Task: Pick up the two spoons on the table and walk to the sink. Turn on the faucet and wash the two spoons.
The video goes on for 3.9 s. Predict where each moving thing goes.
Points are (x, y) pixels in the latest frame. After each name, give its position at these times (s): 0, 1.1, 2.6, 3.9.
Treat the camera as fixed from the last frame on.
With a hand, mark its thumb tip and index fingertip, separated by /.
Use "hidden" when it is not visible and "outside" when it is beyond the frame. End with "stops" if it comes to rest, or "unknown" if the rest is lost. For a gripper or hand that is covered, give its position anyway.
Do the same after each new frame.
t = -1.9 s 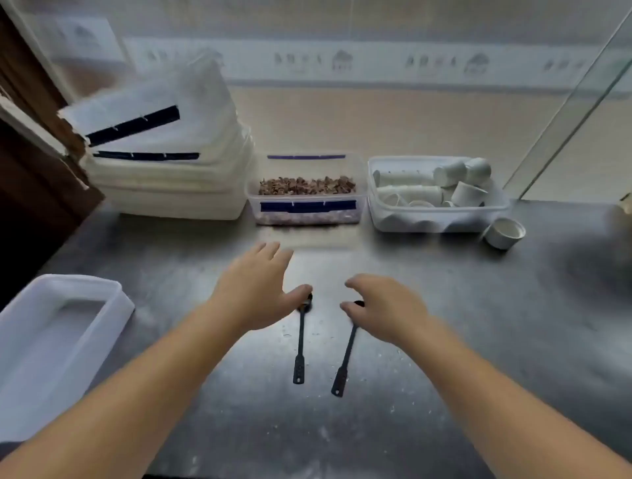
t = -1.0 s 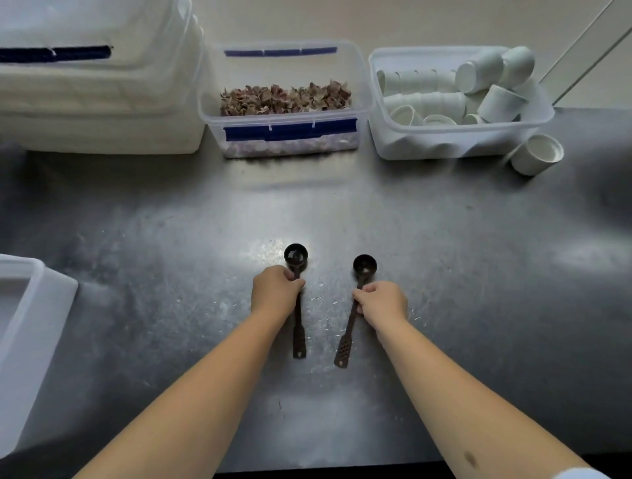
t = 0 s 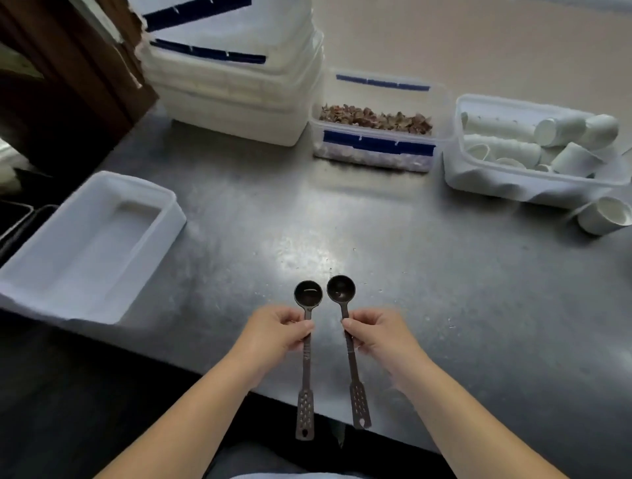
dark brown long-handled measuring spoon: (351, 352) outside hidden hidden
right hand: (342, 322)/(336, 331) outside unknown

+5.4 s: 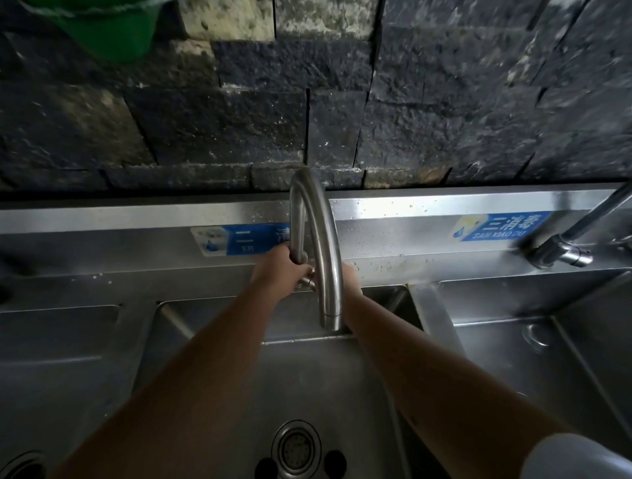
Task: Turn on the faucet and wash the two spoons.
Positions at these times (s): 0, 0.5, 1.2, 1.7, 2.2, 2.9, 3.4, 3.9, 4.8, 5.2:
dark brown long-handled measuring spoon: (335, 466) (335, 466) (335, 466) (335, 466) outside outside outside outside (328, 464) outside

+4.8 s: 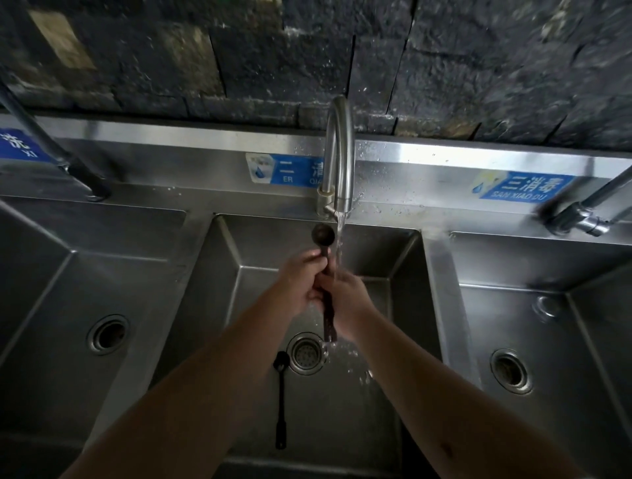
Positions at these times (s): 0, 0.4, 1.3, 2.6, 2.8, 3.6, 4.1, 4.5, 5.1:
dark brown long-handled measuring spoon: (327, 284) (339, 375) (333, 258) (332, 334) (333, 326) (452, 362) (551, 422) (499, 431) (511, 413)
left hand: (326, 262)/(333, 257) (342, 349)/(343, 345) (333, 245)/(338, 242) (339, 306)/(344, 302) (341, 298)/(348, 300) (452, 339)/(460, 337) (550, 410)/(565, 412) (507, 425)/(504, 420) (525, 399)/(508, 390)
right hand: (315, 277)/(308, 275) (330, 362)/(319, 367) (331, 255)/(317, 258) (335, 331)/(322, 321) (332, 327)/(319, 316) (445, 364)/(437, 350) (555, 426)/(557, 421) (504, 427)/(502, 425) (525, 410)/(523, 417)

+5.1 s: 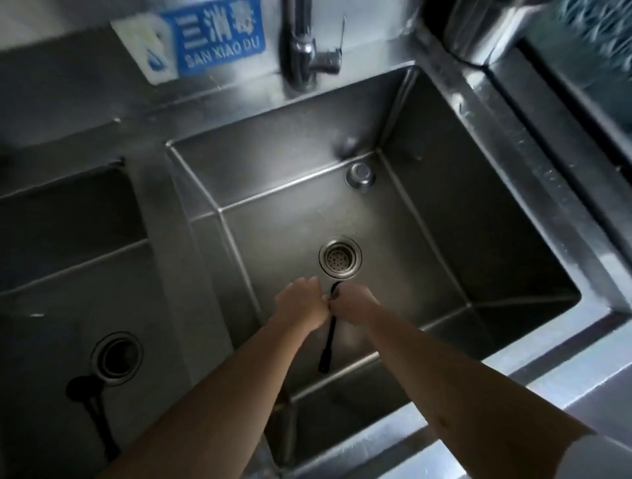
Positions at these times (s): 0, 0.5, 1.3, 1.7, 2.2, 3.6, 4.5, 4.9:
dark brown long-handled measuring spoon: (100, 423) (100, 423) (93, 425) (83, 416) (18, 370) outside (10, 370) outside
left hand: (326, 295)/(315, 291) (72, 328)/(73, 298) (78, 414)/(85, 410) (69, 393)/(78, 388) (11, 350)/outside outside outside/(1, 344) outside
right hand: (331, 303)/(334, 309) (72, 349)/(106, 299) (82, 420)/(80, 424) (68, 403)/(61, 409) (3, 358)/outside outside outside outside

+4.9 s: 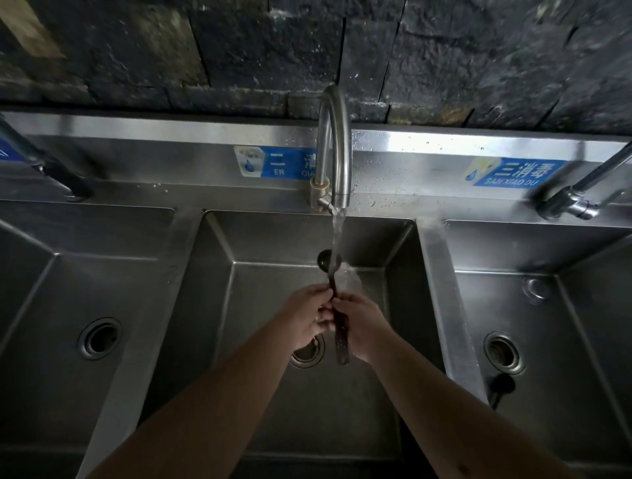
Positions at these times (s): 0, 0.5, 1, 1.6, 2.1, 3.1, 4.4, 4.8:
dark brown long-handled measuring spoon: (336, 307) (327, 226) (332, 300) (347, 369) (387, 384) (485, 383) (477, 357) (477, 357)
left hand: (331, 294)/(341, 293) (323, 216)/(335, 216) (329, 285)/(336, 284) (342, 348)/(356, 351) (387, 363)/(394, 361) (480, 377)/(477, 372) (362, 281)/(345, 271) (316, 259)/(299, 240)
right hand: (332, 303)/(322, 300) (325, 223)/(315, 223) (326, 292)/(316, 293) (339, 359)/(335, 353) (385, 372)/(377, 372) (485, 381)/(479, 385) (363, 291)/(352, 276) (315, 266)/(316, 251)

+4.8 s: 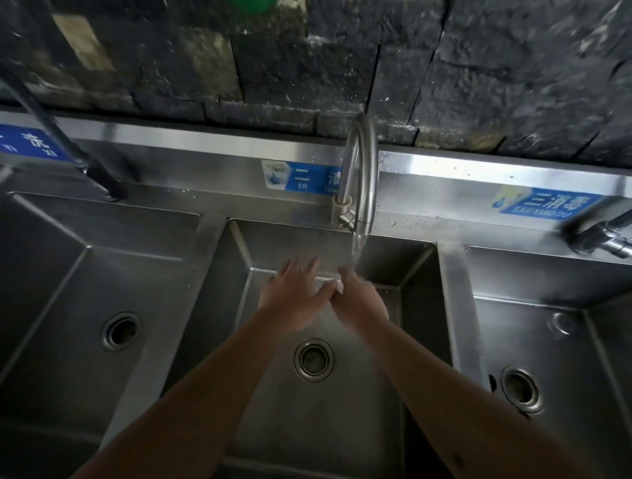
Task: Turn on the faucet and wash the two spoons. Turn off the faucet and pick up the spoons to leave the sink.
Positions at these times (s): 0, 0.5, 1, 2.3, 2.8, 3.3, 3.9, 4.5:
dark brown long-handled measuring spoon: (493, 385) (493, 385) (493, 385) (493, 385) (493, 385) (493, 385) (493, 385) (497, 417)
left hand: (333, 279)/(317, 257) (351, 237)/(342, 210) (342, 231)/(354, 199) (338, 362)/(325, 288) (342, 447)/(316, 355) (449, 467)/(417, 378) (568, 460)/(528, 413) (493, 408)/(483, 401)
right hand: (331, 285)/(333, 268) (341, 245)/(350, 250) (357, 216)/(367, 206) (330, 375)/(359, 306) (359, 457)/(396, 368) outside/(478, 405) (544, 465)/(556, 433) (502, 437)/(505, 445)

